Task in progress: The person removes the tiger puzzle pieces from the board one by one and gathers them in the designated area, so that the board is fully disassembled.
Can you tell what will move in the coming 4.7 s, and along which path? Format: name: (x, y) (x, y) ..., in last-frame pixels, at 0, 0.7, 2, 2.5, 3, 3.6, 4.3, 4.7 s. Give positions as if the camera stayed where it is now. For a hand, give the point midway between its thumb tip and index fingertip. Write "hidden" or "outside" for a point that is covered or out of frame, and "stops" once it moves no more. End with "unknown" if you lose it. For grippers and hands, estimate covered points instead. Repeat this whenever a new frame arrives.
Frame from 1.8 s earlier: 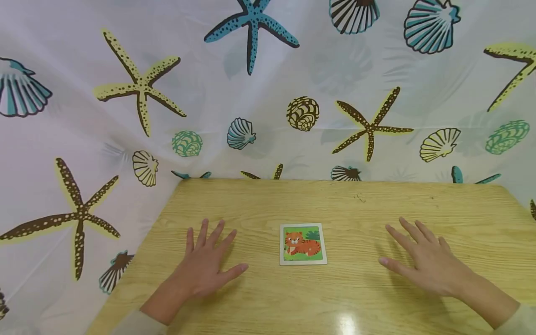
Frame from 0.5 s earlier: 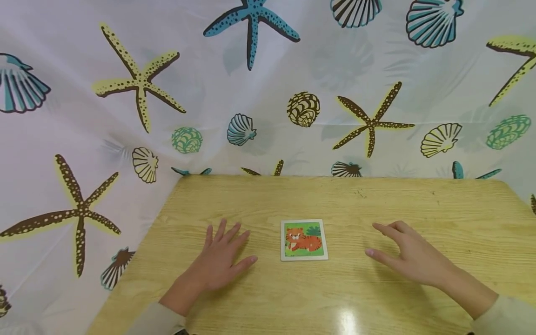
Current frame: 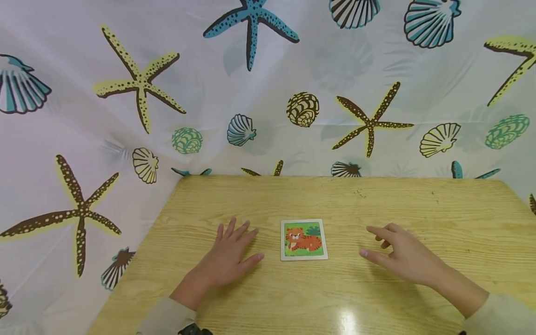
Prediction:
left hand: (248, 234) (251, 233) (264, 233) (272, 235) (277, 235) (284, 232) stops
right hand: (339, 232) (333, 232) (318, 229) (314, 230) (310, 229) (306, 228) (299, 226) (298, 224)

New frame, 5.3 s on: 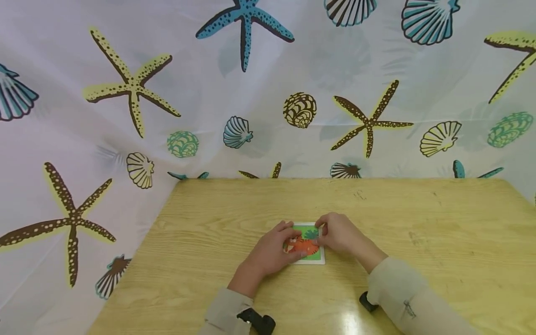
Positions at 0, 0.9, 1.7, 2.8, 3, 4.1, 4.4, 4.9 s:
green and teal leaf puzzle piece: (312, 232) (311, 232) (314, 229) (317, 224) (320, 224) (331, 226) stops
right hand: (296, 228) (297, 226) (296, 224) (301, 214) (303, 214) (312, 217) stops

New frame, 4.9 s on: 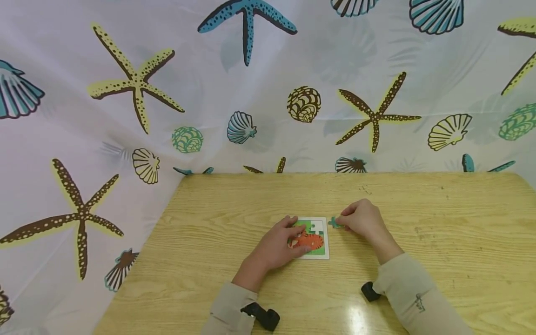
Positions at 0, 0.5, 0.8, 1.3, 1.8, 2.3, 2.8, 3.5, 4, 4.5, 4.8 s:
orange tiger-back puzzle piece: (317, 238) (317, 238) (317, 238) (317, 238) (317, 238) (317, 238) (317, 238) (317, 237) (317, 234) (319, 228) (323, 226)
right hand: (318, 215) (319, 216) (318, 214) (312, 215) (306, 223) (302, 227) (302, 230) (302, 227) (302, 222) (305, 216) (308, 214)

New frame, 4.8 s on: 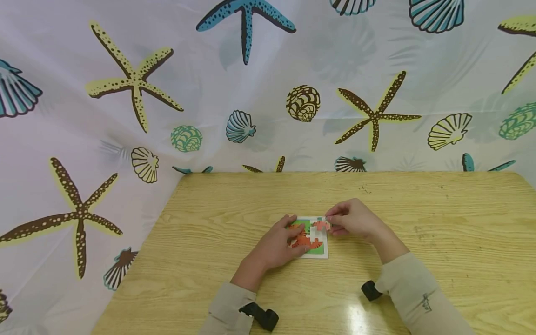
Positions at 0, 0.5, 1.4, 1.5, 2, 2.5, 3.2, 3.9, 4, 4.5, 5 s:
orange tiger-back puzzle piece: (322, 225) (327, 223) (337, 219) (339, 219) (345, 219) (350, 219) stops
right hand: (307, 213) (310, 212) (320, 208) (321, 208) (326, 209) (331, 209) (334, 212) stops

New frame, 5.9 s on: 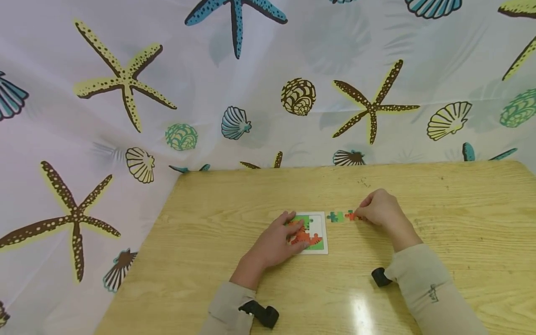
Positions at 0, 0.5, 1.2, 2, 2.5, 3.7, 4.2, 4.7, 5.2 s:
right hand: (334, 208) (329, 206) (321, 209) (313, 215) (310, 217) (301, 230) (301, 233) stops

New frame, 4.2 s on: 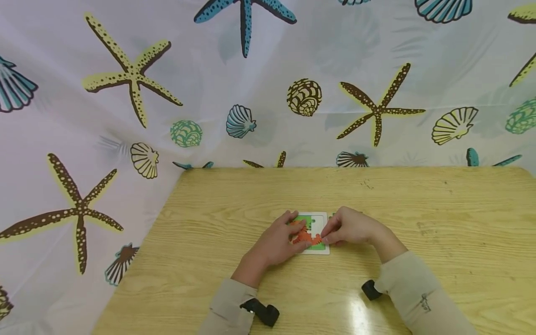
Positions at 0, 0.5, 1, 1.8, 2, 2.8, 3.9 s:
orange and green corner puzzle piece: (318, 244) (318, 244) (318, 244) (319, 240) (319, 237) (322, 233) (327, 233)
right hand: (303, 233) (304, 234) (303, 234) (303, 231) (303, 228) (303, 221) (306, 221)

